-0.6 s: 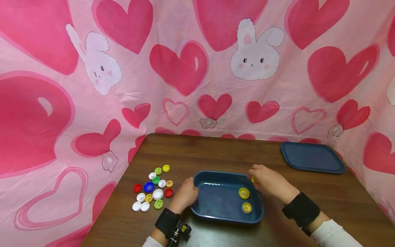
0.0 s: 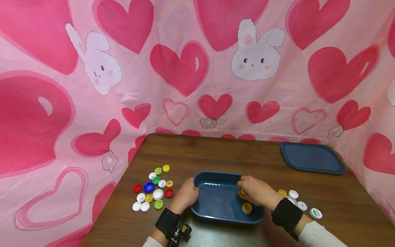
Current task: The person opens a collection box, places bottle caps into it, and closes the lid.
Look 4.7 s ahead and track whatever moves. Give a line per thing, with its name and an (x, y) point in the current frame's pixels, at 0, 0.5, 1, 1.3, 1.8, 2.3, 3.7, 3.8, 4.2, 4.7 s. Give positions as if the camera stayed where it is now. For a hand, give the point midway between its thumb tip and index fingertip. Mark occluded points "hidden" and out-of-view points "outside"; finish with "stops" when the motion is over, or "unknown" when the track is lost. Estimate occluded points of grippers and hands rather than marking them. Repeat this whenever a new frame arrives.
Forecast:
golden yellow bottle cap: (282, 193) (282, 193) (282, 193) (282, 193) (282, 193) (282, 193) hidden hidden (265, 179) (247, 186)
right hand: (239, 197) (239, 198) (238, 198) (239, 193) (258, 178) (270, 182) (274, 187) (272, 185) (262, 184) (244, 191)

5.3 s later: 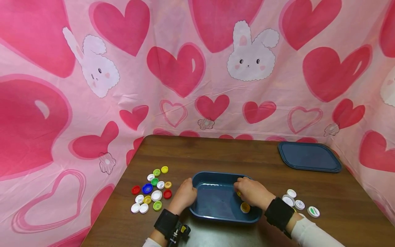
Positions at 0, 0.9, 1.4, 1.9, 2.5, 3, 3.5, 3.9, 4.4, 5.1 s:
right hand: (236, 198) (255, 182) (274, 182) (281, 189) (282, 190) (283, 192) (286, 191) (273, 185) (246, 196) (239, 210)

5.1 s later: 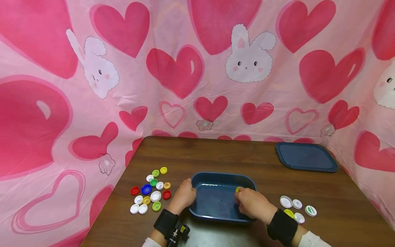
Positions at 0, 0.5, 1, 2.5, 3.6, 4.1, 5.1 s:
white bottle cap with green logo: (310, 211) (310, 211) hidden (310, 210) (302, 195) (270, 183) (233, 203)
right hand: (238, 209) (242, 196) (274, 187) (308, 211) (299, 197) (265, 188) (231, 207)

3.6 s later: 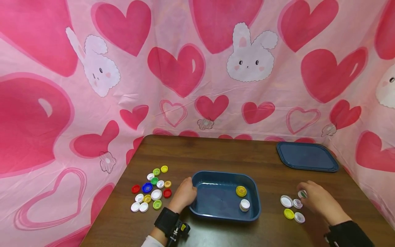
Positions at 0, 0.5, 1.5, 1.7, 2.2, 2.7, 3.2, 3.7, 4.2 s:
white bottle cap with green logo: (302, 194) (270, 183) (233, 202) stops
right hand: (299, 197) (266, 188) (231, 206) (230, 208) (230, 205) (250, 190) (276, 190) (277, 199) (280, 199)

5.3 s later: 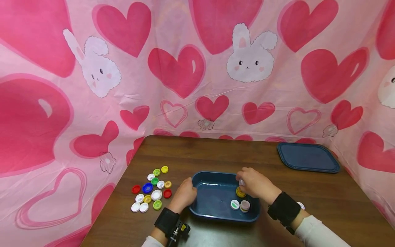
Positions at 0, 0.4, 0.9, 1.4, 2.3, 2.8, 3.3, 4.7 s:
wide white bottle cap: (241, 183) (233, 187) hidden hidden (230, 191) stops
white bottle cap with gray print: (299, 205) (299, 205) (299, 205) (299, 205) (299, 205) hidden hidden (258, 181)
right hand: (237, 188) (229, 192) (225, 194) (224, 192) (270, 182) unknown

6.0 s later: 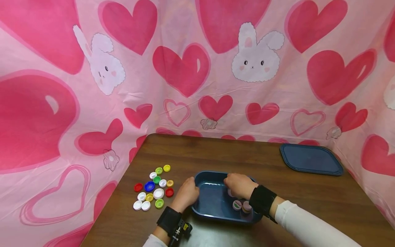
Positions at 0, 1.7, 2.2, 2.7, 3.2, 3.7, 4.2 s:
lemon yellow bottle cap: (292, 217) (292, 217) (290, 215) (288, 204) (254, 193) (236, 204) hidden
right hand: (227, 192) (283, 204) (282, 217) (283, 208) (250, 200) (232, 208) (229, 206)

